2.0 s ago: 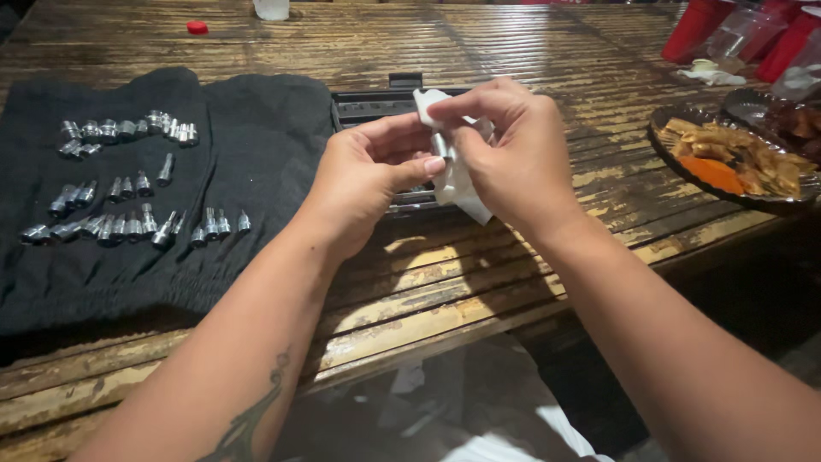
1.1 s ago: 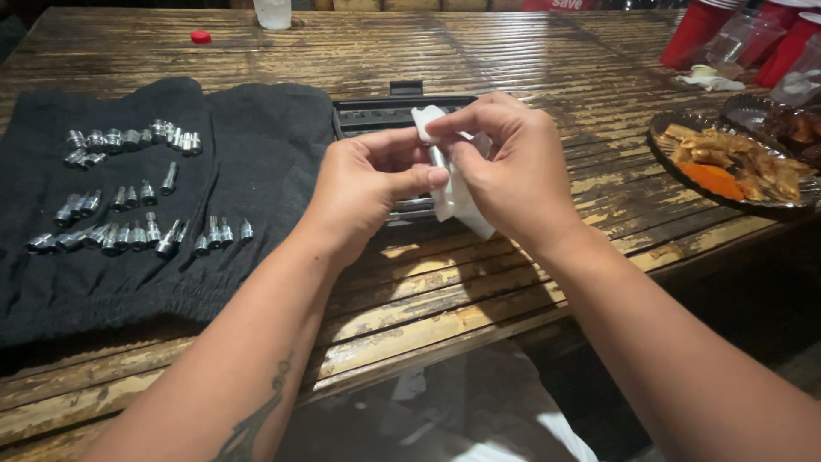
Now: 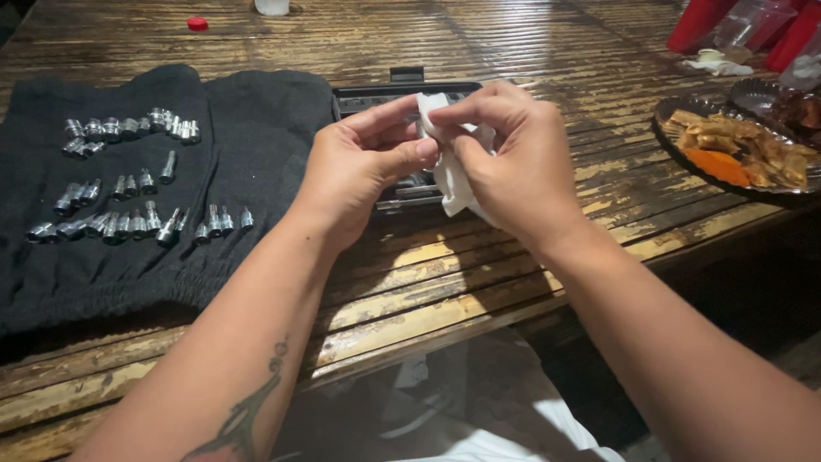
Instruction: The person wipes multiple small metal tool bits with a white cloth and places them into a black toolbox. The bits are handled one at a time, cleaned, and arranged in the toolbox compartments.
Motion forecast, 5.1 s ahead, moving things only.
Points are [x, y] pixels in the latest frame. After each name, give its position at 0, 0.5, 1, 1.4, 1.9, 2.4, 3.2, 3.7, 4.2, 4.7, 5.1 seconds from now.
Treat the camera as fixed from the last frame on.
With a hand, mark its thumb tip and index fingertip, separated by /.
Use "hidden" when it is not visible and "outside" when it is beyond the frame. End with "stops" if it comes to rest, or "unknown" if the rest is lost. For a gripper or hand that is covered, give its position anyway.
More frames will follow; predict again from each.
white tissue cloth: [454, 169] [456, 178] [457, 174] [523, 177] [556, 190] [553, 194] [563, 192] [559, 192] [562, 194] [497, 174] [462, 170]
chrome socket adapter: [431, 144] [436, 137] [441, 145] [359, 125] [377, 145] [395, 165] [397, 168] [397, 168] [397, 168] [397, 168] hidden
slim chrome extension bar: [168, 167] [168, 167] [168, 167] [168, 167] [168, 167] [168, 167] [168, 167] [172, 165] [181, 154] [399, 100] [443, 119]
left hand: [427, 146]/[423, 100] [437, 154]/[433, 114] [439, 158]/[439, 125] [367, 139]/[352, 96] [364, 159]/[389, 121] [368, 154]/[395, 138] [340, 164]/[366, 144] [167, 153]/[147, 146] [169, 164]/[152, 162] [386, 101]/[403, 105] [436, 115]/[446, 117]
right hand: [453, 137]/[433, 118] [444, 130]/[433, 112] [456, 139]/[438, 126] [532, 118]/[519, 108] [571, 136]/[563, 128] [569, 140]/[556, 131] [581, 139]/[569, 128] [578, 143]/[568, 129] [579, 145]/[571, 133] [513, 117]/[503, 106] [451, 114]/[450, 105]

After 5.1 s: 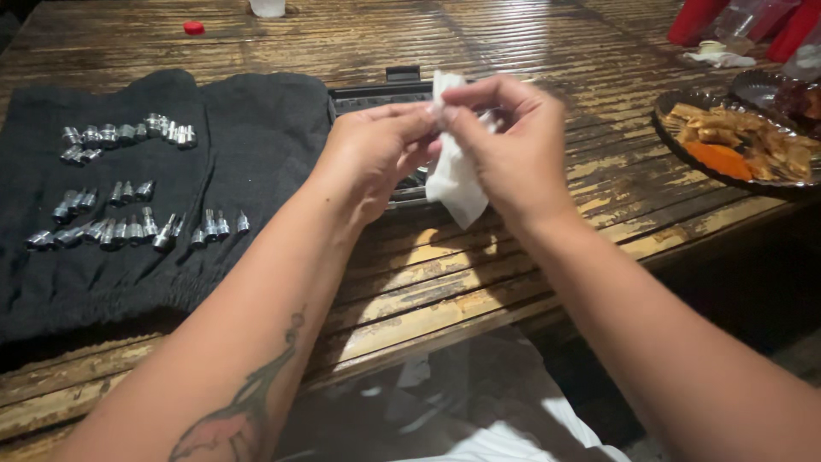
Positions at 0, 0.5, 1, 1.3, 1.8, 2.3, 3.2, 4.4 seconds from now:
white tissue cloth: [455, 167] [488, 171] [481, 183] [486, 169] [469, 168] [461, 155] [442, 179] [449, 200]
slim chrome extension bar: [435, 115] [477, 136] [471, 145] [473, 133] [458, 133] [443, 120] [411, 114] [419, 119]
left hand: [430, 112]/[440, 114] [478, 147]/[478, 124] [472, 138]/[478, 122] [464, 138]/[470, 123] [455, 132]/[460, 120] [437, 118]/[452, 115] [402, 97]/[418, 110] [410, 111]/[427, 103]
right hand: [443, 110]/[443, 100] [480, 107]/[474, 102] [477, 134]/[466, 127] [479, 111]/[469, 102] [457, 113]/[449, 108] [450, 102]/[446, 88] [420, 123]/[422, 118] [445, 121]/[437, 123]

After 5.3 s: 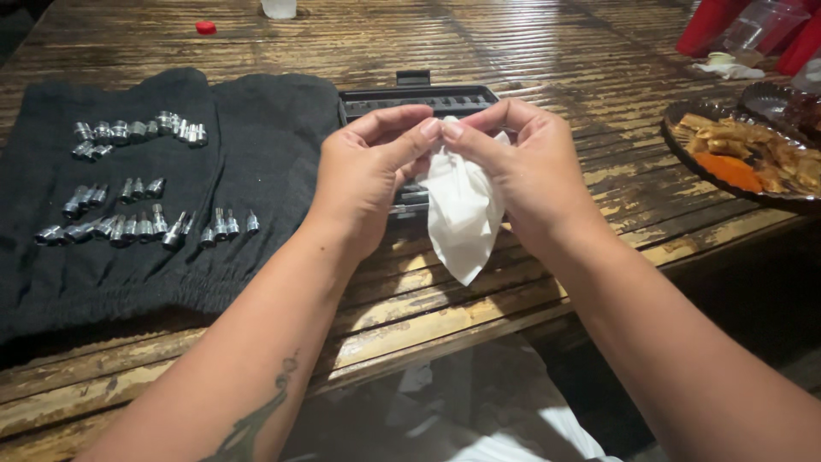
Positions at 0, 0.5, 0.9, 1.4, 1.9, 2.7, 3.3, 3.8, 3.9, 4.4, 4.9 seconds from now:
white tissue cloth: [460, 208] [479, 184] [471, 186] [502, 195] [524, 193] [427, 146] [446, 134] [486, 132] [477, 144] [455, 151] [513, 150]
slim chrome extension bar: [441, 130] [438, 125] [438, 113] [375, 146] [354, 136] [369, 144] [374, 150] [416, 169] [422, 161] [412, 154] [406, 182]
left hand: [429, 128]/[430, 115] [412, 115]/[419, 114] [428, 127]/[438, 122] [373, 109]/[375, 108] [364, 133]/[356, 114] [366, 144]/[368, 129] [368, 137]/[365, 116] [409, 180]/[416, 150] [411, 167]/[412, 143] [402, 142]/[401, 129] [388, 181]/[389, 173]
right hand: [452, 131]/[459, 132] [465, 110]/[464, 111] [446, 126]/[443, 124] [492, 135]/[494, 136] [487, 147]/[488, 144] [420, 172]/[426, 156] [421, 154]/[429, 152] [454, 153]/[457, 146] [447, 168]/[446, 156] [418, 165]/[423, 159] [482, 145]/[484, 141]

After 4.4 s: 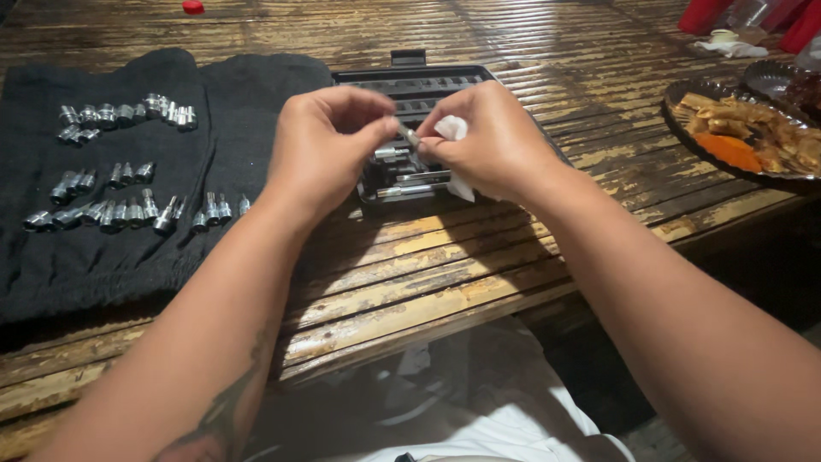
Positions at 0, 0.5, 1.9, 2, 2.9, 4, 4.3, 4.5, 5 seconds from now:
white tissue cloth: [452, 131] [512, 130] [583, 149] [580, 137] [609, 118] [578, 161] [580, 154] [579, 163] [579, 147]
slim chrome extension bar: [408, 135] [402, 164] stops
chrome bit socket with dark tip: [166, 216] [166, 216] [167, 211] [170, 211] [208, 171] [247, 193] [247, 193] [244, 186] [244, 186]
left hand: [396, 121]/[396, 108] [382, 163]/[384, 155] [173, 224]/[130, 218] [177, 224]/[130, 232] [209, 181]/[185, 172] [253, 191]/[220, 181] [253, 193]/[231, 187] [253, 177]/[215, 172] [189, 137]/[177, 99]
right hand: [414, 146]/[419, 140] [480, 125]/[482, 121] [593, 114]/[594, 85] [599, 97]/[589, 76] [666, 79]/[648, 66] [574, 123]/[568, 114] [567, 113]/[573, 99] [557, 152]/[560, 135] [576, 138]/[579, 115]

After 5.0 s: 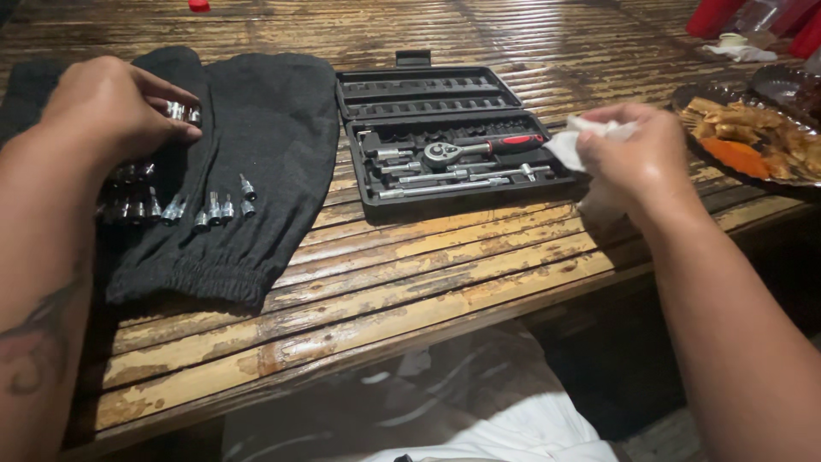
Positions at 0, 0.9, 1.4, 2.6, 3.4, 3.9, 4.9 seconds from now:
white tissue cloth: [585, 151] [517, 154] [503, 143] [463, 160] [451, 176] [454, 179] [460, 177]
small chrome socket: [194, 115] [223, 143] stops
wide chrome socket: hidden hidden [158, 92] [433, 135] [425, 123] [433, 114] hidden
left hand: [196, 139]/[185, 101] [199, 136]/[203, 104] [165, 104]/[147, 78] [453, 145]/[449, 114] [436, 126]/[439, 102] [442, 134]/[446, 91] [435, 140]/[433, 109]
right hand: [581, 142]/[585, 119] [518, 110]/[505, 99] [511, 104]/[494, 86] [453, 107]/[432, 119] [444, 111]/[423, 128] [465, 87]/[433, 116] [436, 111]/[430, 124]

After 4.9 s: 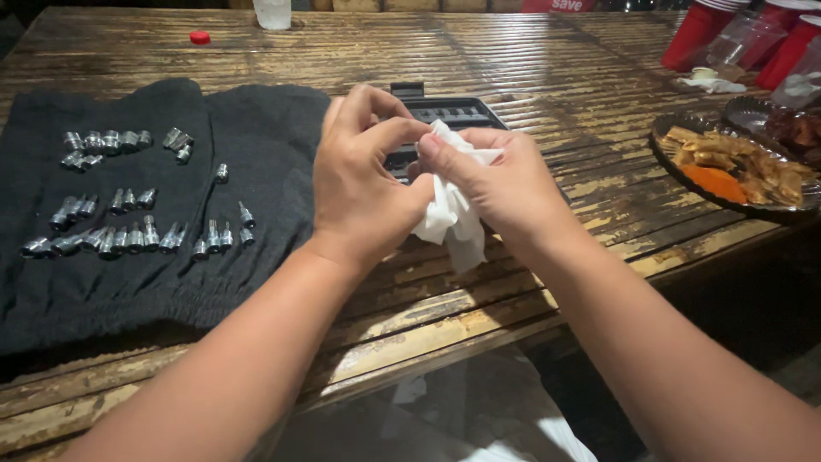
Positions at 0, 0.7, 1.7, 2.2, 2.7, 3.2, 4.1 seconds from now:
left hand: [427, 171]/[426, 143] [439, 163]/[440, 130] [429, 171]/[433, 150] [439, 165]/[441, 135] [434, 173]/[437, 140] [426, 179]/[428, 155] [439, 172]/[432, 135]
right hand: [428, 145]/[422, 156] [452, 123]/[425, 154] [433, 151]/[427, 165] [458, 124]/[423, 159] [456, 130]/[427, 165] [433, 157]/[427, 173] [462, 142]/[446, 157]

